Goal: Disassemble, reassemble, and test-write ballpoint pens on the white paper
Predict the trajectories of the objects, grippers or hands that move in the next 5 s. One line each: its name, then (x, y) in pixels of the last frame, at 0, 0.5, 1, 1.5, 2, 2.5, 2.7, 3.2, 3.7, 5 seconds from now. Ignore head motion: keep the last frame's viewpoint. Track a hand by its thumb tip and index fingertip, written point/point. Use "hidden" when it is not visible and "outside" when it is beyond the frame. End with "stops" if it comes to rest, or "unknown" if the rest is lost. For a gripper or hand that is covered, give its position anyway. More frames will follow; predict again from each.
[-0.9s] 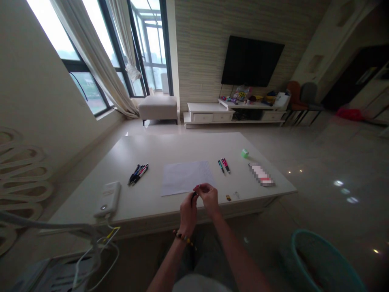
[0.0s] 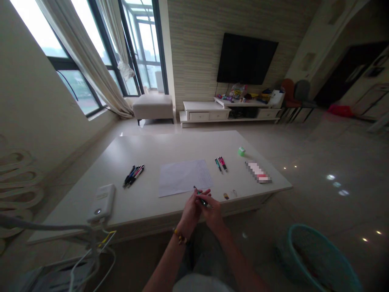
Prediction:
green ballpoint pen: (201, 197) (218, 185) (208, 167) (202, 165) (206, 169) (206, 171) (205, 171) (205, 169) (231, 168) (227, 164)
left hand: (196, 189)/(202, 194) (177, 195)/(179, 193) (175, 194)/(179, 188) (175, 194)/(179, 186) (175, 194)/(179, 186) (175, 194)/(179, 186) (175, 194)/(179, 186) (175, 194)/(178, 186) (175, 193)/(178, 187) (137, 179)/(134, 181)
right hand: (200, 202)/(198, 196) (226, 169)/(223, 178) (216, 155)/(213, 161) (206, 156)/(200, 161) (197, 167)/(196, 171) (200, 173)/(199, 176) (199, 174)/(199, 177) (202, 171)/(207, 164) (229, 171)/(231, 165) (234, 183)/(233, 182)

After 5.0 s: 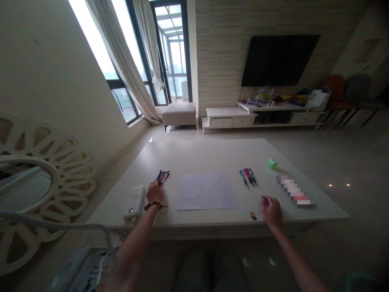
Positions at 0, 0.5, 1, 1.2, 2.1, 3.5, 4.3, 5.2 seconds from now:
white ballpoint pen: hidden hidden (223, 202) (221, 208) (213, 199) (207, 208) (204, 202) (202, 202)
black pen grip section: hidden hidden (228, 192) (220, 198) (218, 199) (212, 205) (209, 201) (210, 200)
left hand: (164, 183)/(162, 184) (162, 186)/(162, 188) (218, 215)/(219, 215) (215, 219)/(216, 207) (203, 203)/(209, 197) (210, 209)/(209, 215) (206, 205)/(207, 205) (206, 205)/(207, 204)
right hand: (264, 200)/(263, 198) (263, 199)/(262, 197) (219, 197)/(214, 200) (217, 208)/(215, 216) (224, 207)/(222, 215) (215, 202)/(215, 211) (210, 200)/(211, 204) (208, 198)/(210, 200)

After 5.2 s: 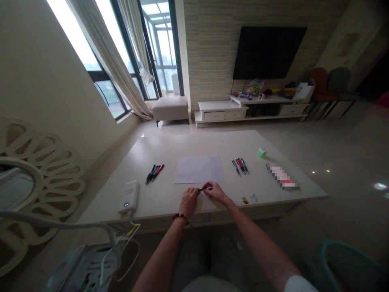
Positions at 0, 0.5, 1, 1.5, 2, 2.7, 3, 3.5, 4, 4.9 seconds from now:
white ballpoint pen: (196, 191) hidden hidden hidden hidden hidden hidden (198, 190) (198, 190) (188, 188)
black pen grip section: (204, 189) (210, 185) (213, 186) (208, 187) (212, 183) stops
left hand: (200, 194)/(201, 193) (198, 194)/(199, 194) (197, 193)/(199, 194) (198, 194)/(200, 194) (196, 194)/(199, 194) (198, 194)/(199, 194) (199, 195)/(201, 194) (193, 195)/(194, 186) (165, 201)/(165, 197) (191, 189)/(193, 187)
right hand: (202, 188)/(204, 189) (214, 184)/(215, 181) (214, 187)/(215, 185) (203, 190)/(203, 189) (209, 188)/(209, 187) (215, 190)/(214, 190) (212, 190)/(212, 189) (255, 192)/(254, 190) (263, 194)/(262, 192) (212, 188)/(211, 188)

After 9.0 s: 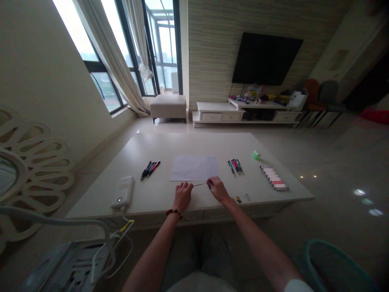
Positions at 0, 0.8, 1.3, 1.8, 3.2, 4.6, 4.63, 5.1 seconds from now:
black pen grip section: (210, 185) (203, 186) (210, 184) (209, 183) (199, 188) stops
right hand: (208, 183)/(207, 184) (201, 185)/(200, 185) (208, 186)/(210, 186) (212, 184)/(210, 184) (198, 188)/(198, 188) (201, 185)/(203, 193) stops

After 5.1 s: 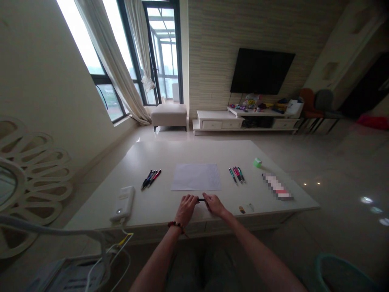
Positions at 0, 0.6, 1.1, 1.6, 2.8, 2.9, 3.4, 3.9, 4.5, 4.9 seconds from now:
white ballpoint pen: (199, 200) (199, 200) (199, 199) (200, 202) (228, 182) (227, 179) (217, 165) (220, 170) (221, 165) (224, 164)
black pen grip section: (202, 200) (202, 200) (203, 199) (204, 201) (221, 193) (220, 189) (211, 172) stops
left hand: (199, 202)/(199, 201) (199, 202)/(199, 202) (199, 203)/(199, 203) (200, 204)/(201, 203) (190, 209)/(193, 199) (190, 208)/(194, 197) (189, 206)/(194, 195) stops
right hand: (204, 194)/(205, 204) (205, 194)/(207, 206) (204, 197)/(206, 205) (201, 202)/(203, 204) (233, 170)/(232, 185) (232, 168)/(230, 181) (221, 157)/(220, 167) (211, 167)/(210, 171) (226, 159)/(222, 168) (222, 160)/(221, 168)

